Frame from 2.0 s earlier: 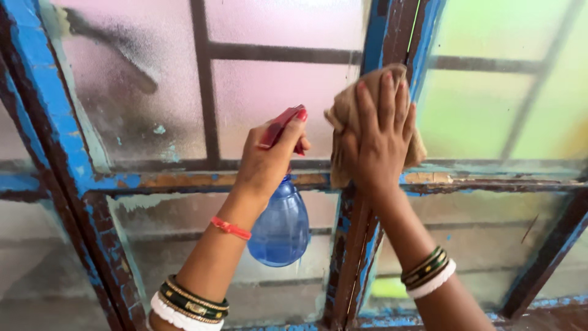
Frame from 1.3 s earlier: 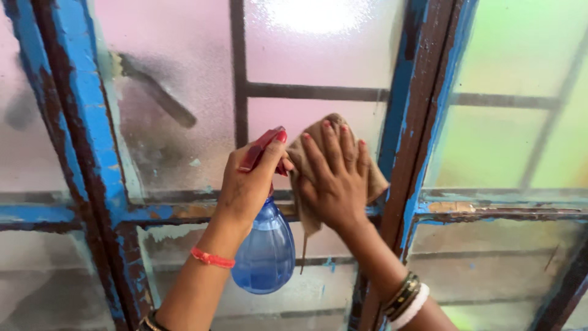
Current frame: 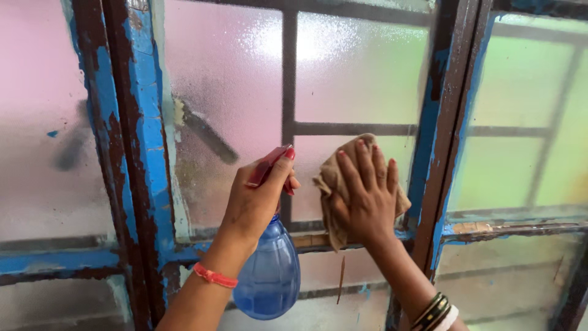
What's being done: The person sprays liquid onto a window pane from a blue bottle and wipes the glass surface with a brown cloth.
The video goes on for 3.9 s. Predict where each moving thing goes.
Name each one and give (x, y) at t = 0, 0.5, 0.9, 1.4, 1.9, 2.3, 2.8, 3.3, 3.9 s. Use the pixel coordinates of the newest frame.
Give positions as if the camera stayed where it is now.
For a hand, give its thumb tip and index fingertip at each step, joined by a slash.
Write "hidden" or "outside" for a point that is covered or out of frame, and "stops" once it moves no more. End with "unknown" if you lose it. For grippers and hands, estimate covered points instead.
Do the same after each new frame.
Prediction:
blue spray bottle with red trigger: (267, 254) (257, 235) (244, 222) (223, 201) (189, 187) (160, 171) stops
brown cloth: (361, 188) (337, 170) (342, 129) (340, 133) (304, 138) (269, 115) (267, 81) (272, 81) (294, 85)
left hand: (289, 155)/(297, 181) (283, 131)/(295, 151) (267, 112)/(280, 121) (243, 88)/(251, 116) (201, 67)/(209, 102) (173, 47)/(184, 83) (156, 50)/(179, 82) (158, 51)/(177, 79) (161, 47)/(178, 79)
right hand: (335, 188)/(343, 149) (310, 167)/(320, 127) (317, 123)/(331, 83) (313, 130)/(327, 87) (275, 137)/(280, 91) (238, 115)/(245, 68) (233, 76)/(244, 25) (239, 78)/(252, 28) (259, 82)/(272, 32)

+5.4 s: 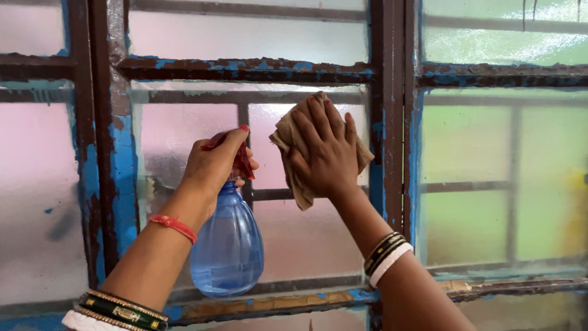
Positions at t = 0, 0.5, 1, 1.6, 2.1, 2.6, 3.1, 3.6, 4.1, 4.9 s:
blue spray bottle with red trigger: (227, 227) (280, 229) (312, 226) (290, 220) (263, 222) (222, 224) (179, 226) (147, 237) (120, 242) (95, 253)
brown cloth: (319, 147) (358, 173) (383, 184) (375, 151) (349, 165) (312, 148) (280, 138) (255, 147) (235, 152) (197, 166)
left hand: (245, 129)/(249, 152) (299, 133)/(300, 158) (326, 134)/(327, 160) (305, 120)/(302, 154) (276, 117)/(277, 145) (233, 122)/(235, 148) (192, 125)/(197, 148) (164, 145)/(170, 161) (122, 152)/(138, 154) (111, 148)/(121, 163)
right hand: (294, 150)/(299, 112) (334, 169)/(335, 137) (354, 181)/(362, 146) (349, 146)/(359, 111) (324, 161)/(333, 126) (288, 142)/(296, 107) (252, 136)/(257, 97) (225, 147)/(228, 109) (205, 154)/(208, 116) (170, 170)/(168, 129)

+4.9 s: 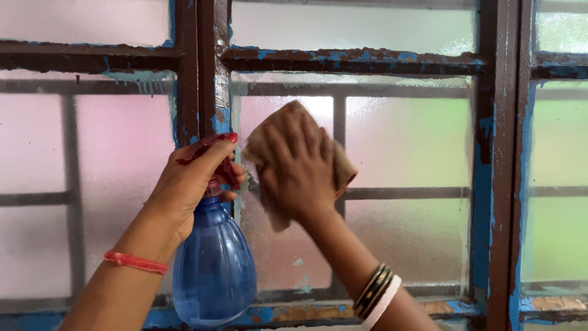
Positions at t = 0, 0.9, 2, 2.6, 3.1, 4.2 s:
blue spray bottle with red trigger: (214, 248) (192, 300) outside outside outside outside
brown cloth: (298, 162) (265, 207) (323, 226) (353, 257) (349, 279) (428, 301)
left hand: (230, 140)/(233, 156) (213, 192)/(220, 194) (254, 251)/(258, 252) (277, 284)/(276, 283) (293, 295)/(295, 295) (364, 323)/(360, 320)
right hand: (269, 165)/(271, 122) (229, 214)/(232, 173) (292, 226)/(302, 187) (321, 259)/(330, 219) (320, 279)/(325, 241) (406, 302)/(415, 265)

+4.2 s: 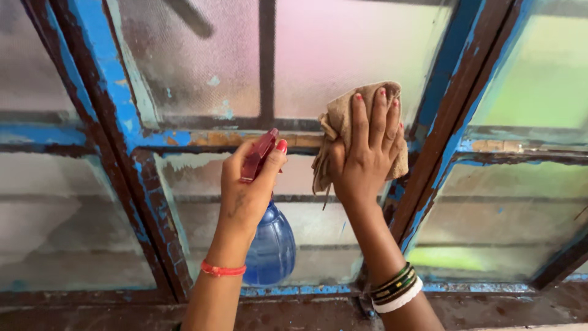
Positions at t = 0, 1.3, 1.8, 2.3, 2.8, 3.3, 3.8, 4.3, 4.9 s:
blue spray bottle with red trigger: (267, 229) (240, 258) (198, 262) (162, 271) (183, 262) (167, 278) (221, 279) (261, 282) (354, 271)
brown cloth: (362, 136) (297, 197) (292, 201) (231, 196) (296, 211) (232, 217) (327, 220) (321, 215) (435, 184)
left hand: (283, 149)/(283, 148) (255, 194)/(251, 188) (210, 197)/(207, 190) (176, 205)/(172, 195) (195, 201)/(193, 197) (180, 215)/(178, 205) (239, 223)/(240, 216) (279, 224)/(279, 214) (373, 213)/(368, 208)
right hand: (340, 137)/(359, 97) (265, 204)/(271, 175) (268, 211)/(274, 181) (203, 209)/(199, 179) (274, 218)/(285, 190) (203, 234)/(197, 206) (306, 225)/(319, 197) (300, 227)/(298, 200) (411, 196)/(412, 169)

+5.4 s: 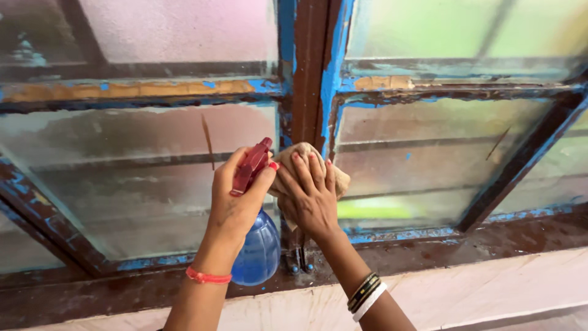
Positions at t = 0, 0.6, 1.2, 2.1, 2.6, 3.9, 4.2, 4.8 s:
blue spray bottle with red trigger: (254, 232) (256, 217) (294, 213) (373, 221) (395, 216) (465, 199) (453, 201) (405, 194)
brown cloth: (308, 178) (310, 167) (354, 148) (397, 158) (436, 161) (492, 143) (499, 140) (456, 140)
left hand: (275, 166)/(270, 159) (279, 157)/(278, 148) (323, 154)/(320, 145) (381, 155)/(382, 158) (408, 152)/(400, 149) (501, 143)/(489, 138) (473, 144)/(473, 133) (419, 135)/(401, 103)
right hand: (282, 193)/(281, 163) (282, 177)/(283, 147) (334, 160)/(344, 128) (373, 166)/(381, 137) (416, 166)/(434, 138) (469, 147)/(490, 119) (482, 142)/(508, 113) (436, 142)/(456, 112)

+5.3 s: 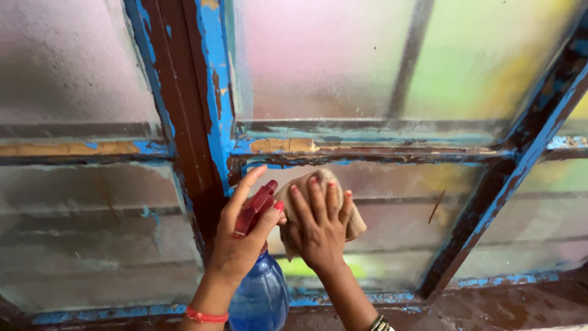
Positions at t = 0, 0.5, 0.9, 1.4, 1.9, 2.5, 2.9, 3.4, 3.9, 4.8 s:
blue spray bottle with red trigger: (258, 276) (243, 298) (253, 311) (259, 315) (280, 316) (323, 299) (336, 288) (361, 248) (374, 186) (287, 158)
brown cloth: (319, 210) (303, 209) (338, 227) (326, 216) (328, 255) (370, 244) (422, 219) (486, 140) (494, 128) (423, 97)
left hand: (278, 208)/(266, 169) (262, 223)/(252, 183) (278, 242)/(269, 201) (276, 247)/(265, 207) (303, 257)/(289, 216) (351, 251)/(340, 206) (372, 234)/(362, 184) (414, 169)/(400, 115) (433, 97)/(416, 57) (327, 48)/outside
right hand: (292, 218)/(298, 189) (269, 221)/(277, 190) (316, 234)/(320, 206) (303, 221)/(310, 193) (303, 271)/(302, 245) (344, 251)/(348, 224) (417, 223)/(432, 194) (483, 140)/(515, 94) (470, 123)/(506, 79) (384, 90)/(419, 35)

